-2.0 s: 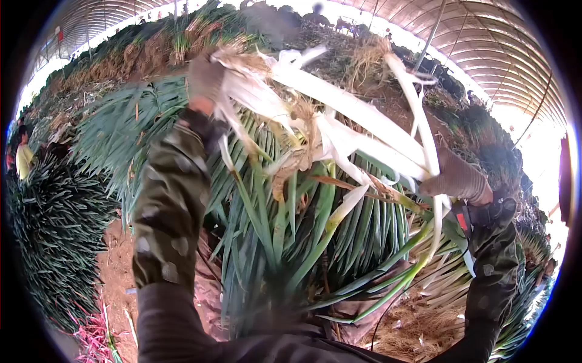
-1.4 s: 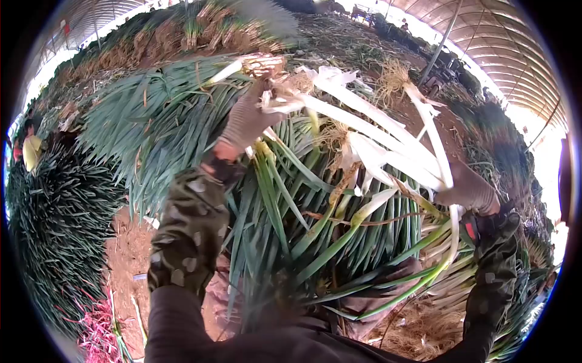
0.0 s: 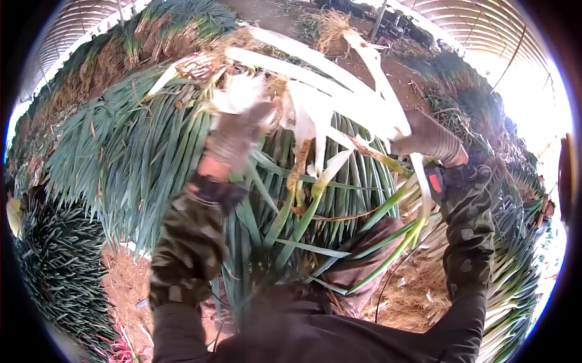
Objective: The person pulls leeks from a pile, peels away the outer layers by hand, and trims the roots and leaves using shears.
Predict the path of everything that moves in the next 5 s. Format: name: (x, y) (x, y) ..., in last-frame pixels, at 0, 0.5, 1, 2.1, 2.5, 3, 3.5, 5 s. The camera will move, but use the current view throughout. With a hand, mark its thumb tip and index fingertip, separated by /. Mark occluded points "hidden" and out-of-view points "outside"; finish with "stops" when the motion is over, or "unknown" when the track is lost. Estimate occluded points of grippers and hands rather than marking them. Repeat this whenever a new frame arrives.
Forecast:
bunch of white-stemmed leeks: (397, 125) (404, 126) (408, 95) (359, 97) (410, 109) (449, 145) (440, 132) (314, 165)
handful of outer leek skins and leaves: (238, 113) (247, 128) (218, 111) (314, 132) (244, 136) (231, 94) (306, 83) hidden
left hand: (255, 102)/(261, 92) (225, 91)/(215, 86) (233, 61)/(226, 49) (319, 74)/(320, 73) (200, 71)/(227, 78) (281, 81)/(274, 62) (332, 75)/(335, 59) (320, 199)/(320, 198)
right hand: (393, 149)/(381, 131) (406, 154)/(389, 125) (399, 115)/(397, 109) (353, 107)/(337, 94) (401, 90)/(398, 88) (447, 119)/(448, 118) (437, 130)/(435, 122) (316, 141)/(305, 132)

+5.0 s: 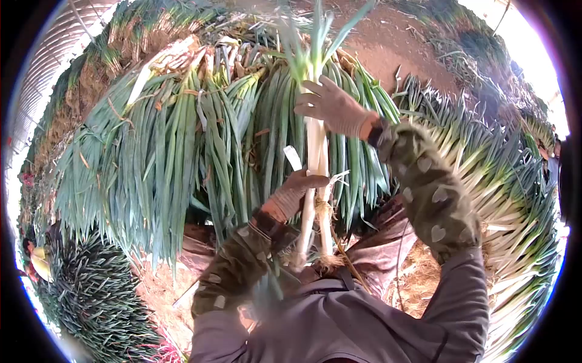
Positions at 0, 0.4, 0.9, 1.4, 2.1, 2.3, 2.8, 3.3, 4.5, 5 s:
bunch of white-stemmed leeks: (316, 141) (304, 159) (300, 166) (294, 167) (292, 168) (295, 170) (293, 172) (304, 173) (535, 281) hidden
left hand: (328, 180)/(329, 177) (313, 179)/(320, 181) (314, 179)/(317, 181) (308, 178)/(312, 183) (300, 203)/(303, 204) (302, 200)/(308, 199) (306, 204)/(307, 202) (315, 202)/(316, 199) (520, 226)/(519, 179) (283, 169)/(271, 141)
right hand: (315, 112)/(299, 104) (318, 204)/(325, 190) (325, 190)/(327, 185) (354, 229)/(352, 215) (305, 179)/(306, 184) (312, 211)/(316, 213) (311, 201)/(306, 205) (326, 212)/(321, 214) (509, 294)/(520, 298) (505, 292)/(513, 291)

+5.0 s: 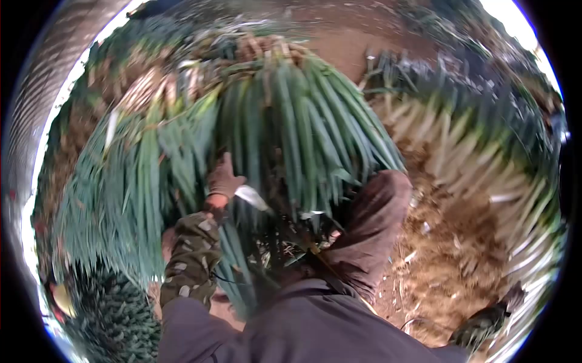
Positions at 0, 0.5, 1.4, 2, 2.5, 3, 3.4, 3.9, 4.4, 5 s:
long-tipped trimming tool with yellow hose: (302, 236) (302, 236) (277, 157) (226, 168) (264, 111) (263, 115) (263, 111) (266, 142) (269, 175) (270, 211)
leek with green leaves: hidden hidden hidden hidden (203, 100) (206, 95) (169, 92) (115, 89) (235, 167) (240, 176)
left hand: (242, 178)/(227, 155) (254, 213)/(242, 190) (194, 207)/(189, 197) (233, 172)/(233, 168) (216, 114)/(202, 106) (199, 100)/(194, 91) (171, 106)/(159, 95) (119, 68)/(111, 50) (248, 182)/(227, 174) (251, 193)/(233, 183)
right hand: (521, 269)/(530, 266) (310, 235)/(320, 217) (315, 245)/(307, 245) (245, 216)/(251, 162) (261, 145)/(261, 134) (273, 146)/(267, 134) (271, 142)/(265, 124) (272, 136)/(268, 120) (278, 207)/(276, 176) (282, 239)/(281, 210)

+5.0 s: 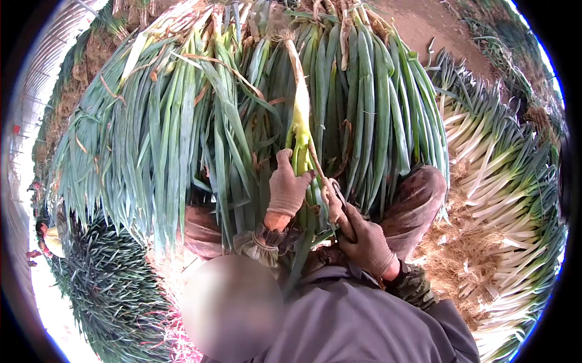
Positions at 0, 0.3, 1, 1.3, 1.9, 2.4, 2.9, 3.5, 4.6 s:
long-tipped trimming tool with yellow hose: (332, 200) (326, 177) (301, 78) (305, 75) (356, 134) (324, 103) (334, 89) (348, 184) (336, 82)
leek with green leaves: (299, 145) (297, 144) (291, 141) (287, 137) (329, 166) (345, 142) stops
leek with green leaves: hidden hidden hidden hidden hidden (258, 55) (245, 51) (304, 125) (300, 108)
left hand: (311, 171)/(291, 153) (308, 171)/(290, 154) (300, 172)/(285, 152) (296, 165)/(281, 145) (340, 189)/(322, 169) (264, 64)/(250, 56) (261, 51)/(252, 48) (298, 160)/(287, 143) (297, 143)/(282, 115)
right hand: (341, 236)/(348, 204) (332, 211)/(342, 180) (310, 101)/(317, 95) (312, 103)/(319, 95) (363, 176)/(368, 141) (337, 134)/(335, 112) (346, 129)/(343, 101) (349, 222)/(362, 186) (333, 93)/(345, 91)

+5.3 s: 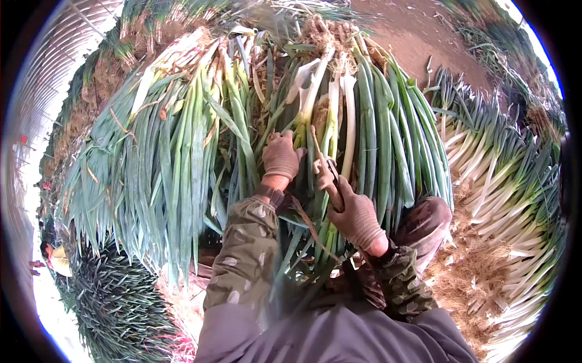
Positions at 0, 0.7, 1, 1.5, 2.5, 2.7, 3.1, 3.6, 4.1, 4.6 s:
long-tipped trimming tool with yellow hose: (327, 177) (334, 109) (332, 88) (364, 156) (318, 168) (325, 184) (334, 232) (323, 199) (320, 196) (299, 124)
leek with green leaves: (299, 136) (308, 141) (310, 144) (333, 157) stops
leek with green leaves: hidden (249, 90) (249, 90) (249, 90) (252, 126) (287, 172) (289, 186) (282, 188) (283, 176) (287, 176)
left hand: (300, 149)/(289, 137) (312, 154)/(298, 142) (316, 158)/(303, 144) (340, 178)/(327, 165) (269, 155)/(256, 146) (306, 227)/(298, 211) (300, 212)/(300, 208) (295, 207)/(302, 207) (296, 207)/(304, 206) (306, 215)/(306, 207)
right hand: (334, 204)/(341, 181) (338, 131)/(345, 123) (333, 104)/(341, 98) (372, 190)/(371, 159) (333, 204)/(329, 168) (338, 224)/(340, 185) (345, 269)/(353, 232) (335, 228)/(340, 196) (333, 223)/(338, 190) (308, 143)/(314, 131)

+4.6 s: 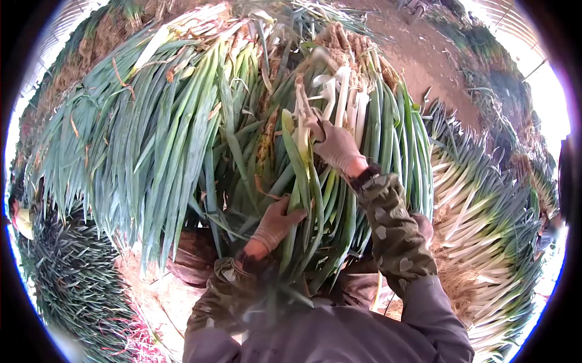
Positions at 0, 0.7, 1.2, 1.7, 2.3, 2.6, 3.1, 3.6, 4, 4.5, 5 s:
long-tipped trimming tool with yellow hose: (312, 121) (345, 164) (379, 179) (347, 171) (312, 189) (341, 172) (333, 178) (313, 191) (308, 159) (301, 110) (299, 86)
leek with green leaves: (303, 168) (319, 171) (351, 160) (362, 171) (362, 171) (362, 171) (362, 171) (362, 171) (362, 171) hidden hidden
leek with yellowed spotted skin: (264, 156) (264, 156) (264, 156) (264, 156) (264, 169) (265, 171) (294, 151) (289, 147) (289, 151) (291, 150) (287, 145)
left hand: (304, 212)/(303, 204) (320, 215)/(314, 189) (355, 186)/(350, 169) (323, 210)/(322, 206) (264, 191)/(253, 176) (265, 187)/(257, 166) (290, 160)/(280, 152) (283, 155)/(277, 153) (278, 155)/(278, 157) stops
right hand: (317, 141)/(324, 130) (346, 195)/(350, 171) (377, 215)/(380, 184) (346, 208)/(349, 177) (318, 224)/(319, 195) (342, 210)/(345, 179) (335, 213)/(340, 182) (318, 222)/(328, 197) (315, 186)/(322, 164) (306, 130)/(315, 122) (296, 94)/(310, 95)

